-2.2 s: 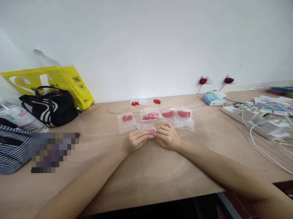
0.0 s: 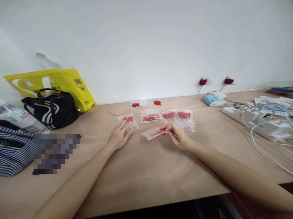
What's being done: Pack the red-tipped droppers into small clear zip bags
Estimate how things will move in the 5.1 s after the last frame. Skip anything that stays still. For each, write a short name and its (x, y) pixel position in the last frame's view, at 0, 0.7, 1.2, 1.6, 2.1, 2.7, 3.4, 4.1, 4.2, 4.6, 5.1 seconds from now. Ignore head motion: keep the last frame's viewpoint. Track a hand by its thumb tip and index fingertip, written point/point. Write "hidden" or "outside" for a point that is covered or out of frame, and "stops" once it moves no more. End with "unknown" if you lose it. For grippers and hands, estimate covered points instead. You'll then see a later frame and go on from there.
clear zip bag of red-tipped droppers: (154, 133) (140, 118) stops
clear zip bag of red-tipped droppers: (129, 123) (124, 138) (140, 142) (155, 134) (155, 132) (154, 131) (155, 132) (154, 130) (154, 130) (150, 131) (150, 130)
left hand: (131, 131)/(131, 123) (122, 134)/(115, 144) (136, 149)/(144, 137) (147, 134)/(150, 130) (152, 142)/(151, 140) (150, 141)/(153, 141) (148, 143)/(150, 141) (146, 139)/(147, 140) (146, 139)/(147, 140) (154, 140)/(157, 140) (153, 141)/(155, 141)
right hand: (168, 132)/(167, 134) (144, 120)/(145, 121) (161, 133)/(156, 132) (170, 141)/(161, 135) (162, 139)/(158, 134) (161, 136)/(156, 136) (166, 139)/(163, 139) (165, 136)/(167, 139) (165, 136)/(167, 139) (159, 139)/(160, 141) (158, 139)/(158, 141)

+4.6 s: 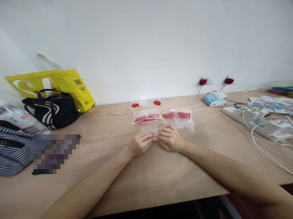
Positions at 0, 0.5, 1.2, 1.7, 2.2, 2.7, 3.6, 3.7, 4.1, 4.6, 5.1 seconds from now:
clear zip bag of red-tipped droppers: (149, 131) (149, 131) (150, 132) (128, 138) (127, 120) (127, 120) (123, 121) stops
clear zip bag of red-tipped droppers: (171, 118) (171, 118) (171, 118) (171, 118) (171, 118) (171, 118) (153, 132) stops
left hand: (153, 141)/(156, 140) (152, 141)/(155, 141) (140, 134)/(138, 136) (129, 140)/(128, 136) (124, 120)/(123, 115) (129, 125)/(130, 124) (145, 141)/(147, 141) (145, 143)/(148, 144) stops
right hand: (159, 139)/(159, 141) (158, 139)/(157, 141) (161, 138)/(160, 140) (161, 135)/(162, 135) (170, 113)/(176, 110) (172, 108)/(173, 108) (162, 138)/(162, 137) (163, 140)/(160, 138) (165, 138)/(162, 141) (152, 142)/(151, 143) (158, 138)/(159, 141)

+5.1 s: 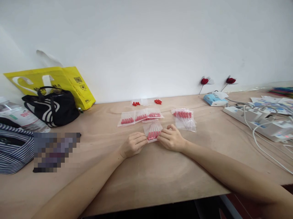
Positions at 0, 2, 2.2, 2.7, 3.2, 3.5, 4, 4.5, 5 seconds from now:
clear zip bag of red-tipped droppers: (153, 131) (133, 117) stops
clear zip bag of red-tipped droppers: (185, 119) (184, 119) (183, 120) (153, 120) (151, 131) (151, 130) (151, 130) (150, 129) (153, 130)
left hand: (146, 143)/(150, 143) (140, 128)/(141, 123) (145, 133)/(146, 127) (147, 124)/(150, 122) (145, 141)/(147, 142) (145, 141)/(146, 142) (146, 140)/(148, 142) stops
right hand: (159, 137)/(160, 140) (186, 112)/(189, 115) (183, 111)/(186, 113) (159, 123)/(162, 120) (163, 138)/(161, 140) (162, 136)/(163, 138) (155, 137)/(155, 138) (151, 138)/(153, 140) (164, 136)/(166, 138)

